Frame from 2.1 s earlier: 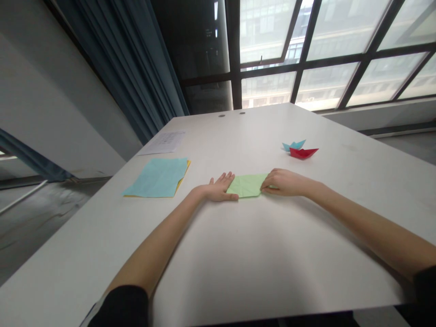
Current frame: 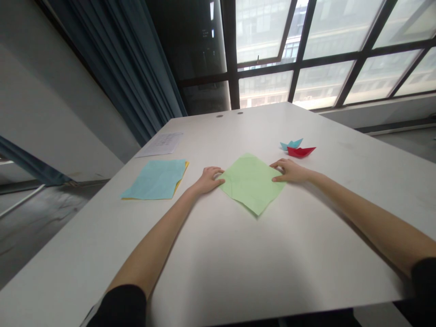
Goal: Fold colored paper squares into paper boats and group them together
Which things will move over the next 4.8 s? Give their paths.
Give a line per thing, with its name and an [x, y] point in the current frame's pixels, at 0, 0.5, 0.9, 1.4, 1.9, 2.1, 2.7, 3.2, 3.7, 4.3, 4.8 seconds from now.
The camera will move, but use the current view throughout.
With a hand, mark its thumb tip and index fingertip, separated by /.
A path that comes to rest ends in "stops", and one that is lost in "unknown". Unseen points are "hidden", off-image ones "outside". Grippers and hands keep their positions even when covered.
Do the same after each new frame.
left hand: [224, 180]/[224, 173] [220, 178]/[223, 176] [216, 176]/[222, 176] [218, 177]/[224, 178] [244, 183]/[241, 181] [250, 188]/[243, 175] [250, 192]/[233, 173] [246, 196]/[226, 174] [245, 195]/[227, 174] [231, 177]/[226, 169] [229, 173]/[221, 164]
right hand: [273, 180]/[270, 168] [274, 172]/[274, 169] [278, 170]/[274, 171] [277, 169]/[270, 172] [257, 187]/[251, 179] [257, 187]/[249, 177] [257, 194]/[254, 172] [267, 195]/[262, 168] [266, 196]/[257, 182] [265, 194]/[260, 186] [262, 180]/[262, 182]

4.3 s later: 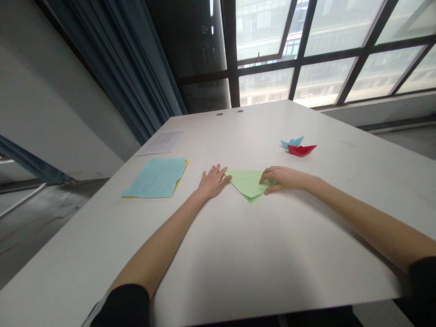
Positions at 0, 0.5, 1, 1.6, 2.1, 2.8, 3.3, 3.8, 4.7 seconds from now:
light green paper square: [250, 183] [248, 180] [253, 179] [251, 182] [250, 179] [253, 177] [254, 174] [253, 183] [250, 183]
left hand: [231, 176]/[226, 168] [229, 173]/[221, 164] [234, 181]/[222, 166] [233, 181]/[225, 170] [229, 177]/[225, 171] [224, 177]/[224, 173] [223, 175]/[223, 172] [217, 176]/[223, 175] [221, 174]/[223, 175]
right hand: [265, 193]/[260, 185] [262, 180]/[262, 182] [269, 162]/[271, 165] [270, 175]/[259, 174] [266, 181]/[262, 178] [272, 174]/[270, 160] [275, 170]/[275, 168] [283, 170]/[272, 171] [259, 183]/[254, 178]

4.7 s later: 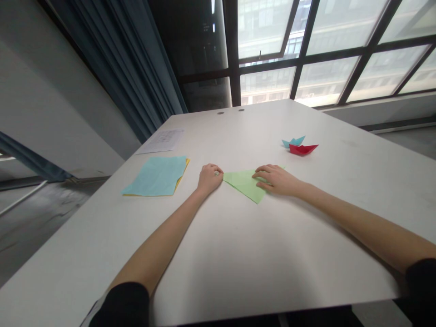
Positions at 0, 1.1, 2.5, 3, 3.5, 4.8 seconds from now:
left hand: [220, 174]/[223, 175] [244, 187]/[234, 171] [236, 176]/[226, 170] [232, 178]/[222, 169] [230, 177]/[224, 171] [225, 167]/[228, 164]
right hand: [259, 183]/[253, 178] [259, 190]/[258, 171] [263, 177]/[263, 181] [269, 161]/[271, 167] [272, 167]/[271, 159] [267, 171]/[264, 165]

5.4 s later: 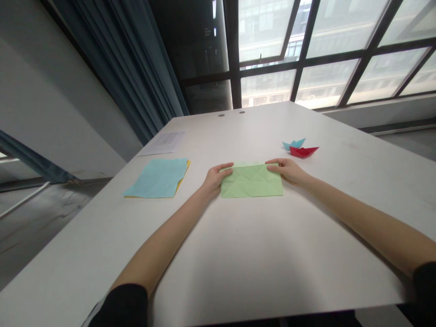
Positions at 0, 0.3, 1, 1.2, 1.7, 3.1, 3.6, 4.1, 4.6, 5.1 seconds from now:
light green paper square: [251, 179] [249, 178] [249, 177] [250, 177] [252, 183] [256, 173] [258, 173] [262, 173] [254, 175] [253, 174]
left hand: [234, 171]/[233, 165] [233, 170]/[233, 163] [236, 169]/[236, 163] [238, 171]/[238, 165] [242, 174]/[243, 170] [237, 171]/[234, 170] [237, 170]/[238, 168] [256, 191]/[251, 169] [228, 172]/[236, 170] [228, 169]/[233, 170]
right hand: [268, 168]/[266, 165] [267, 166]/[266, 163] [264, 165]/[263, 163] [264, 166]/[262, 164] [265, 170]/[262, 169] [272, 158]/[270, 156] [271, 158]/[270, 156] [272, 156]/[271, 157] [265, 163]/[264, 164] [267, 161]/[266, 162]

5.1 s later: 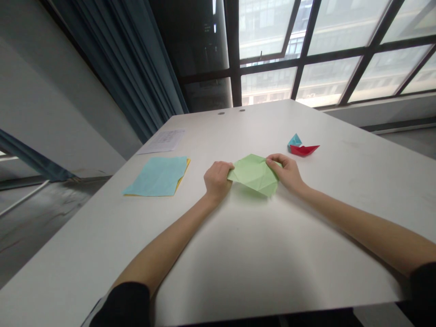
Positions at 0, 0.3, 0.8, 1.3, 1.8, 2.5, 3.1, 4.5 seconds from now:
light green paper square: [253, 174] [253, 176] [261, 185] [262, 185] [263, 176] [262, 179] [261, 179] [264, 176]
left hand: [228, 169]/[233, 170] [228, 169]/[234, 169] [237, 174]/[242, 171] [239, 176]/[244, 174] [233, 174]/[237, 172] [243, 183]/[248, 172] [242, 183]/[253, 169] [244, 183]/[255, 174]
right hand: [267, 161]/[266, 162] [265, 164]/[265, 165] [263, 171]/[261, 177] [263, 168]/[262, 171] [268, 160]/[267, 164] [266, 163]/[266, 165] [264, 164]/[264, 167] [268, 160]/[266, 163]

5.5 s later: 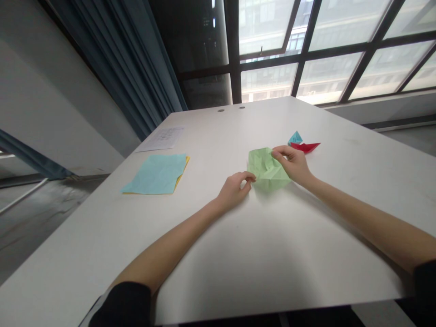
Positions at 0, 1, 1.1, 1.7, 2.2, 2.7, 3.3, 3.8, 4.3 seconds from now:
light green paper square: [268, 168] [263, 172] [264, 170] [260, 184] [252, 171] [260, 179] [252, 163] [248, 155] [246, 153]
left hand: [248, 183]/[255, 180] [249, 171]/[242, 167] [250, 171]/[244, 169] [250, 172]/[250, 164] [246, 167]/[247, 168] [246, 171]/[253, 166] [238, 165]/[244, 161] [242, 162]/[242, 163] [236, 159]/[236, 160]
right hand: [273, 153]/[271, 156] [271, 157]/[269, 158] [271, 157]/[268, 158] [264, 168]/[259, 169] [263, 170]/[260, 168] [263, 166]/[261, 162] [267, 157]/[268, 156] [267, 158]/[268, 151] [266, 162]/[268, 162]

